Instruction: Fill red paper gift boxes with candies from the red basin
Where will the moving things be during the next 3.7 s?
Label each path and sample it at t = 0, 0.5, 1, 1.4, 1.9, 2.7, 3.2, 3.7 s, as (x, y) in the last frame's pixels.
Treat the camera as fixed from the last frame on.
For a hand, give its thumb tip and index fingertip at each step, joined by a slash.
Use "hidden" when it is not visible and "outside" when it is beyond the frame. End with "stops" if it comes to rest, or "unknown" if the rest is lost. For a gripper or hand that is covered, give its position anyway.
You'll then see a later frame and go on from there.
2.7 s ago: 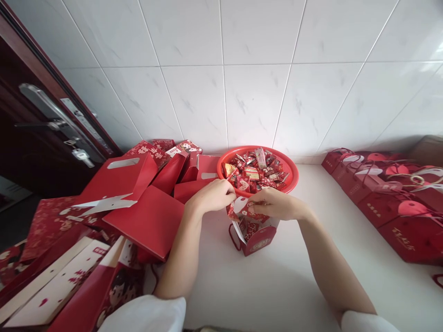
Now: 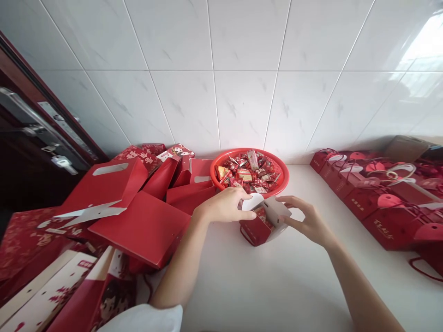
small red gift box with cord handle: (262, 224) (260, 232) (261, 234) (261, 234) (262, 234) (268, 233) (272, 231) hidden
left hand: (257, 217)/(253, 208) (247, 219)/(253, 205) (255, 226)/(248, 219) (263, 229)/(254, 226) (262, 228)/(255, 219) (266, 228)/(258, 213) (267, 217)/(264, 202) (299, 220)/(290, 186)
right hand: (278, 215)/(274, 201) (275, 232)/(269, 225) (265, 226)/(263, 212) (267, 229)/(265, 211) (275, 211)/(274, 223) (272, 225)/(266, 222) (271, 214)/(271, 220) unknown

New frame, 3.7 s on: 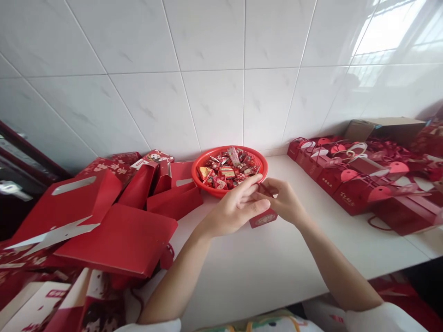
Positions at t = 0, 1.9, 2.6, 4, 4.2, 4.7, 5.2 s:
plain red paper gift box with oval window: (121, 239) (121, 239) (127, 243) (238, 224) (236, 225) (236, 212) (232, 213)
left hand: (271, 202)/(264, 174) (230, 195)/(233, 184) (112, 235)/(103, 223) (234, 231)/(235, 204) (218, 207)/(223, 202) (224, 181)/(220, 197) (224, 185)/(225, 186)

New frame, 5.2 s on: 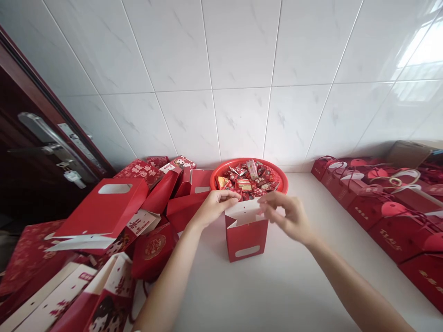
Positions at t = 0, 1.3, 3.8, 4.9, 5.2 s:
handful of wrapped candies: hidden hidden hidden (269, 166) (269, 175)
right hand: (261, 205)/(258, 208) (258, 183)/(261, 182) (256, 186)/(255, 185) (269, 167)/(265, 171) (262, 173)/(264, 168)

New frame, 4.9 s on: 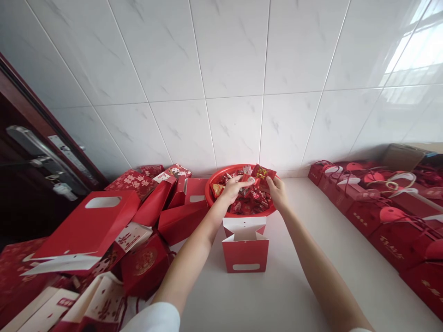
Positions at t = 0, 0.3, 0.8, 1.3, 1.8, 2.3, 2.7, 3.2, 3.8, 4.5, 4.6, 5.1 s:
handful of wrapped candies: (264, 173) (265, 182) (263, 179) (269, 178) (266, 180) (260, 183) (261, 184) (272, 180) (270, 181) (260, 182) (260, 183) (270, 184)
left hand: (255, 183)/(251, 176) (251, 179)/(248, 175) (252, 186)/(252, 176) (244, 184)/(249, 174) (247, 184)/(240, 166) (250, 182)/(250, 164) (252, 180)/(254, 167) (259, 203)/(261, 199) (253, 187)/(254, 179) (260, 187)/(253, 179) (260, 188)/(254, 179) (248, 213)/(259, 211)
right hand: (264, 175)/(260, 178) (257, 181)/(259, 175) (260, 178)/(264, 181) (265, 178)/(269, 179) (262, 176)/(266, 182) (253, 182)/(257, 185) (256, 179)/(260, 182) (272, 173)/(276, 180) (266, 177)/(268, 175) (255, 179)/(257, 180) (255, 180)/(257, 182) (265, 173)/(268, 178)

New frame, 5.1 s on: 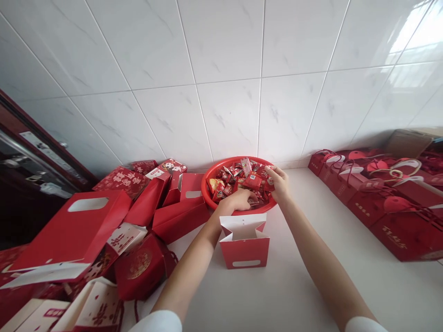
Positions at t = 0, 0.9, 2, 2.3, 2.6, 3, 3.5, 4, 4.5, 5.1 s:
left hand: (247, 208)/(259, 205) (235, 186)/(243, 182) (243, 211)/(248, 209) (242, 211)/(246, 210) (243, 213)/(245, 209) (242, 192)/(242, 193) (243, 171)/(241, 172) (238, 185)/(240, 176) (241, 192)/(242, 185) (233, 205)/(236, 200)

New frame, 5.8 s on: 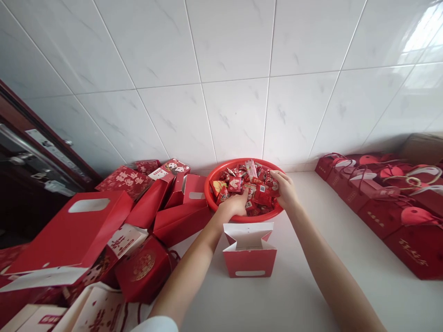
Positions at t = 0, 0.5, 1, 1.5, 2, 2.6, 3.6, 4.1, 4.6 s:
left hand: (245, 218)/(248, 189) (250, 217)/(260, 193) (251, 199)/(255, 180) (245, 192)/(250, 186) (259, 215)/(260, 202) (255, 207)/(256, 209) (270, 216)/(261, 211) (262, 213)/(260, 209) (266, 209)/(267, 200)
right hand: (269, 171)/(270, 174) (269, 171)/(271, 175) (269, 171)/(271, 175) (270, 170)/(271, 173) (275, 170)/(277, 174) (283, 169)/(284, 174) stops

